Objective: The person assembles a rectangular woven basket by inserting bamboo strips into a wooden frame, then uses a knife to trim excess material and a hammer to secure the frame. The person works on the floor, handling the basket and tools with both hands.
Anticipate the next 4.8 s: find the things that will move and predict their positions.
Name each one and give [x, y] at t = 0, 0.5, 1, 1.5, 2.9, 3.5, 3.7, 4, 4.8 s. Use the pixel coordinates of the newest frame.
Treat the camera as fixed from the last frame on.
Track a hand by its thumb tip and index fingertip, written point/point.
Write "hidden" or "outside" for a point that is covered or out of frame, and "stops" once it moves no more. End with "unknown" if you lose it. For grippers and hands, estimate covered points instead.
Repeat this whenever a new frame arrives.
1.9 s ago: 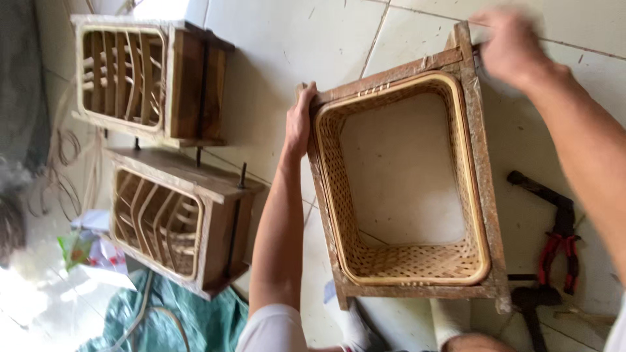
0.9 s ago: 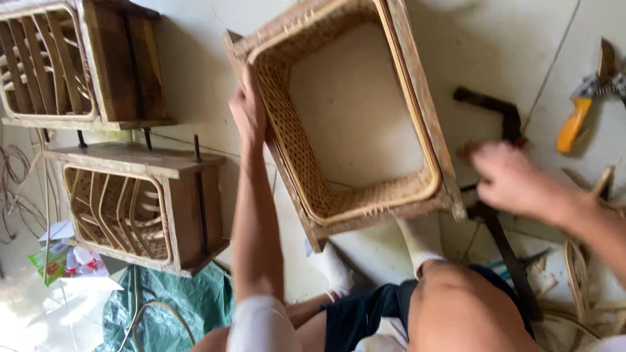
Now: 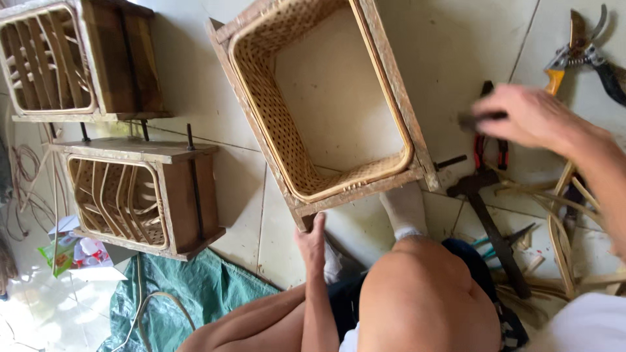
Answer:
wooden mold frame with open-bottomed woven basket: [321, 93] [316, 98] [323, 104] [327, 104] [321, 96] [325, 83] [330, 83] [337, 86] [321, 90]
dark hammer: [489, 223] [489, 223] [489, 223] [489, 223] [489, 223] [489, 223] [489, 216] [484, 216] [469, 156]
short dark metal socket wrench: [483, 118] [485, 128] [522, 143] stops
left hand: [323, 214]/[315, 214] [313, 211]/[314, 214] [318, 212]/[314, 213] [318, 211]/[316, 211] [316, 212]/[315, 211] [317, 191]/[311, 186] [319, 190]/[315, 185] [322, 191]/[312, 182] [318, 196]/[299, 179]
right hand: [484, 131]/[479, 116] [484, 145]/[480, 123] [460, 167]/[452, 168] [459, 171]/[456, 161] [448, 177]/[449, 166] [450, 187]/[470, 166] [465, 232]/[486, 210] [460, 239]/[467, 219] [442, 202]/[452, 179]

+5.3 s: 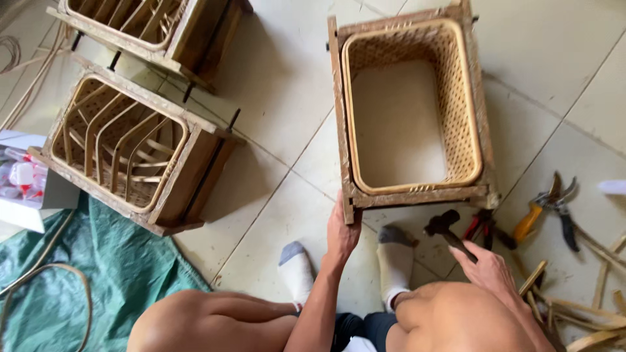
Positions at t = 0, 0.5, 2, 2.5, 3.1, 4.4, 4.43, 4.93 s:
wooden mold frame with open-bottomed woven basket: [411, 110] [405, 103] [420, 97] [422, 102] [415, 111] [443, 120] stops
dark hammer: [456, 241] [466, 224] outside [579, 137] [454, 281] [466, 259] stops
long knife with dark blade and wooden handle: [528, 304] [528, 304] [528, 304] [528, 304] [528, 304] [585, 284] [591, 292] [526, 209]
left hand: [360, 205]/[343, 185] [356, 206]/[337, 185] [360, 205]/[339, 176] [366, 197]/[354, 175] [367, 206]/[359, 196] [396, 207]/[387, 184] stops
right hand: [458, 245]/[472, 238] [466, 245]/[472, 231] outside [567, 182]/[558, 206] [464, 295]/[470, 284] [579, 288]/[578, 266] [575, 278]/[572, 254] [556, 212]/[547, 200]

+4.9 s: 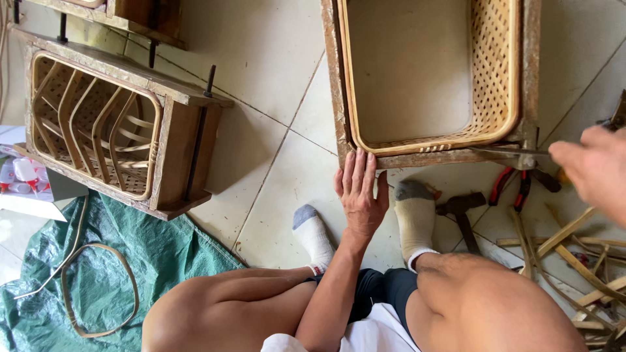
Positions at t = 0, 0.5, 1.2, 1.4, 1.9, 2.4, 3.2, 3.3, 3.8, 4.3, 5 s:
wooden mold frame with open-bottomed woven basket: [430, 61] [430, 61] [422, 60] [419, 58] [406, 55] [419, 39] [406, 28] [403, 27] [396, 30] [403, 40] [425, 50]
long knife with dark blade and wooden handle: [538, 154] [548, 155] [418, 165] [449, 128] [524, 41] outside outside outside outside outside [607, 84]
left hand: [380, 174]/[369, 153] [363, 161]/[352, 144] [385, 169]/[357, 138] [383, 168]/[356, 139] [369, 140]/[335, 118] [350, 151]/[337, 103] [342, 99]/[324, 55] [342, 100]/[323, 55] [340, 102]/[321, 55] [346, 100]/[316, 64] [349, 127]/[329, 86]
right hand: [572, 160]/[563, 147] [566, 151]/[560, 136] [464, 175]/[448, 151] [464, 168]/[471, 163] [508, 137]/[506, 133] outside outside outside outside outside [490, 98]/[512, 45]

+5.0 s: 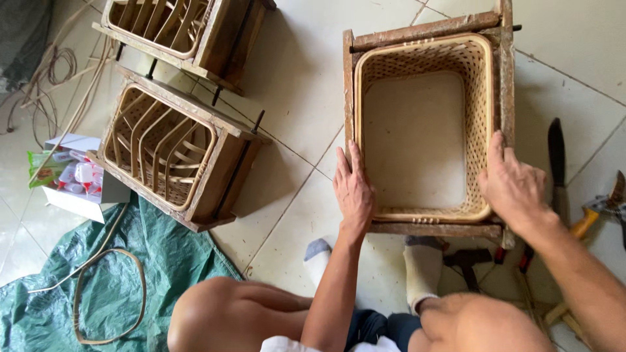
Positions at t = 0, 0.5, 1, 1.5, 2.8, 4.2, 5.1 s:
wooden mold frame with open-bottomed woven basket: [426, 129] [426, 152] [421, 117] [429, 126] [431, 129] [427, 114] [446, 115]
left hand: [360, 178]/[348, 144] [359, 185]/[349, 151] [374, 227]/[340, 188] [356, 222]/[349, 205] [352, 225]/[344, 204] [336, 135]/[319, 119] outside
right hand: [480, 173]/[498, 134] [481, 173]/[494, 138] [408, 213]/[413, 194] [406, 216]/[406, 211] [452, 193]/[461, 178] [512, 141]/[531, 122] [493, 45]/[480, 49]

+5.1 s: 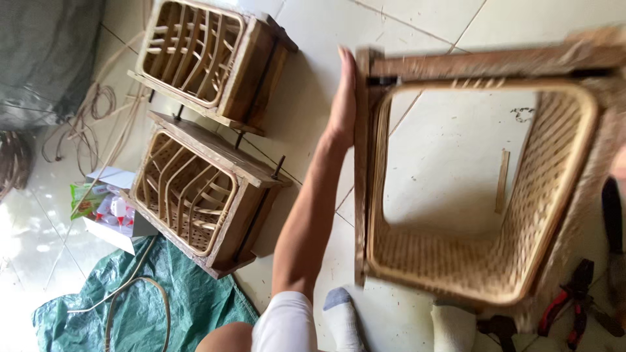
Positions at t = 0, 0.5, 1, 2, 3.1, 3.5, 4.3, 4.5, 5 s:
wooden mold frame with open-bottomed woven basket: [484, 181] [479, 142] [468, 189] [471, 203] [473, 194] [456, 188] [445, 183] [444, 184] [449, 181]
long knife with dark blade and wooden handle: [615, 235] [615, 235] [615, 235] [615, 235] [464, 208] [432, 202] [413, 181] [419, 160] [454, 121]
left hand: [339, 58]/[375, 58] [326, 235]/[351, 199] [361, 269]/[352, 248] [379, 210]/[371, 193] [389, 245]/[379, 224] [381, 241]/[374, 221] [387, 241]/[378, 219] stops
right hand: [546, 105]/[530, 104] [527, 251]/[530, 231] [549, 335]/[551, 338] [403, 296]/[408, 286] [543, 252]/[554, 213] [460, 197]/[438, 179] [422, 177]/[419, 172] [441, 148]/[444, 144] [443, 140]/[447, 123]

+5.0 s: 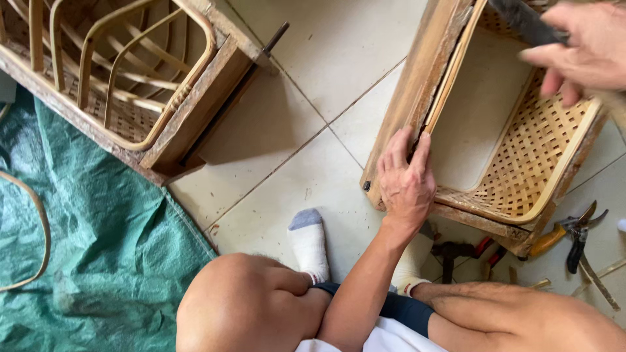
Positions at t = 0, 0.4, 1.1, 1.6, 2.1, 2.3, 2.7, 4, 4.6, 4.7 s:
wooden mold frame with open-bottomed woven basket: [504, 108] [502, 114] [500, 113] [512, 114] [495, 111] [496, 111] [495, 116] [486, 111] stops
long knife with dark blade and wooden handle: [548, 37] [520, 72] [519, 76] [477, 119] [439, 120] [435, 121] [438, 118] [428, 96] [451, 79] [446, 78]
right hand: [529, 56]/[529, 40] [502, 68]/[497, 54] [512, 63]/[511, 60] [522, 120]/[493, 99] [489, 122]/[487, 111] [487, 124]/[486, 110] [481, 112]/[485, 103] [475, 74]/[479, 72] [478, 69]/[475, 74] [486, 56]/[491, 59]

